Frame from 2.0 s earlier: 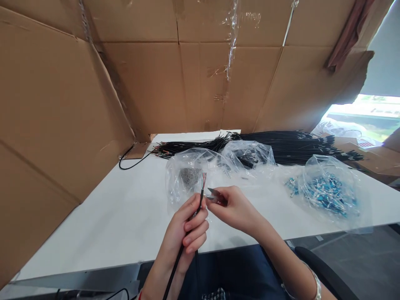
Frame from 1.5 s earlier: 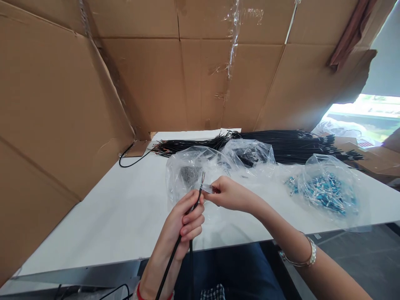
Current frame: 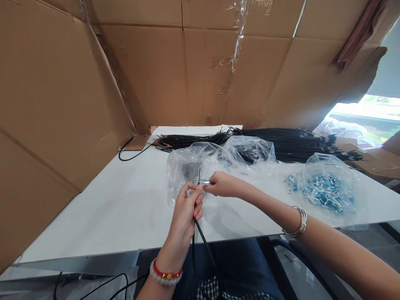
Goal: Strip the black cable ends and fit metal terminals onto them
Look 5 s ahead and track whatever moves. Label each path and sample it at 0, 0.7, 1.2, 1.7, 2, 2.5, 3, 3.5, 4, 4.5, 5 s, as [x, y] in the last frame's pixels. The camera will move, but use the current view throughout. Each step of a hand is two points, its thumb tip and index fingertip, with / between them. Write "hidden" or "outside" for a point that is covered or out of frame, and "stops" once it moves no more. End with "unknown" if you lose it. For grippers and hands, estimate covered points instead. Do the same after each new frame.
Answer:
black cable: [197, 223] [200, 224] [199, 227] [196, 231] [195, 238] [199, 198] [198, 196] [205, 186] [203, 217] [202, 218] [203, 220]
small metal snips: [206, 182] [207, 183] [206, 184] [205, 186] [205, 185] [209, 188] [209, 184] [235, 178] [245, 180] [247, 225] [228, 214]
left hand: [206, 184]/[196, 192] [204, 186]/[199, 193] [202, 189]/[198, 196] [199, 190]/[196, 197] [198, 191]/[196, 198] [201, 194]/[205, 197] [202, 190]/[200, 197] [209, 189]/[204, 200] [212, 196]/[216, 205] [172, 193]/[200, 192] [179, 196]/[205, 195]
right hand: [206, 190]/[214, 195] [204, 197]/[216, 192] [200, 200]/[217, 190] [200, 199]/[214, 193] [201, 199]/[214, 194] [204, 203]/[219, 193] [206, 196]/[219, 191] [217, 178]/[213, 184] [215, 182]/[217, 186] [218, 215]/[210, 202] [208, 210]/[206, 213]

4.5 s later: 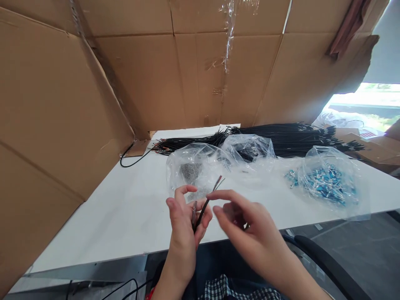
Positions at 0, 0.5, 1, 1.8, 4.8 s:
black cable: [199, 218] [201, 220] [247, 205] [242, 206] hidden
small metal snips: [242, 223] [225, 213] [284, 171] [262, 177] [260, 168]
left hand: [169, 196]/[198, 193] [175, 199]/[203, 196] [225, 205]/[227, 228] [255, 225]/[257, 207] unknown
right hand: [215, 215]/[207, 202] [205, 211]/[204, 213] [258, 166]/[258, 169] [245, 173]/[244, 182] [251, 177]/[253, 174]

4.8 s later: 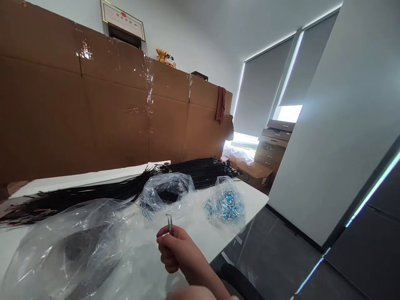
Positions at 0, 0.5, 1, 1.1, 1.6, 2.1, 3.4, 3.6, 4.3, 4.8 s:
black cable: hidden hidden [107, 279] [86, 299] outside outside outside outside outside outside
small metal snips: [170, 227] [167, 231] [164, 235] [153, 241] [120, 237] [122, 240] [100, 292] [107, 289] [110, 266] outside

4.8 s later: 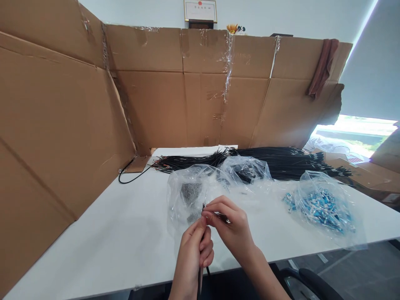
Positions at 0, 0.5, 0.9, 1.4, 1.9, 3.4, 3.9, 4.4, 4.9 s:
black cable: [202, 238] [202, 237] [201, 236] [200, 221] [200, 220] [189, 243] stops
small metal snips: [221, 217] [236, 199] [224, 203] [216, 209] [213, 206] [206, 203] stops
left hand: [208, 215]/[207, 235] [205, 213]/[218, 230] [203, 213]/[211, 228] [204, 215]/[204, 233] [205, 216]/[205, 234] [199, 208]/[201, 215] stops
right hand: [207, 213]/[203, 216] [219, 196]/[215, 196] [209, 204]/[223, 214] [212, 218]/[224, 219] [214, 216]/[223, 216] [205, 220]/[208, 223] [207, 220]/[209, 223] [207, 221]/[210, 225] [205, 223]/[208, 226]

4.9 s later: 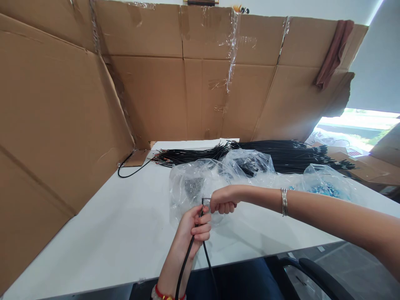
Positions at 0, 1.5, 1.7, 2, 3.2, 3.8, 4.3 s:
black cable: [193, 240] [190, 241] [191, 240] [195, 238] [194, 245] [196, 250] [197, 253]
left hand: [203, 201]/[205, 210] [204, 203]/[207, 210] [205, 202]/[208, 210] [209, 205]/[214, 208] [205, 202]/[210, 207] stops

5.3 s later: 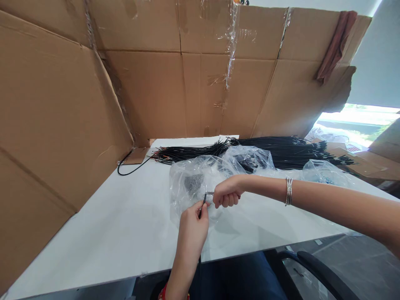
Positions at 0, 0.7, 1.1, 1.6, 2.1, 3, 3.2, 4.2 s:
left hand: [208, 207]/[212, 204] [206, 208]/[209, 219] [202, 209]/[208, 217] [201, 209]/[207, 216] [201, 209]/[207, 212] [201, 210]/[204, 207] stops
right hand: [212, 211]/[217, 215] [212, 215]/[215, 220] [212, 212]/[215, 216] [213, 212]/[218, 217] [212, 213]/[217, 217] [213, 215]/[217, 219] [213, 215]/[217, 219] [214, 205]/[219, 207]

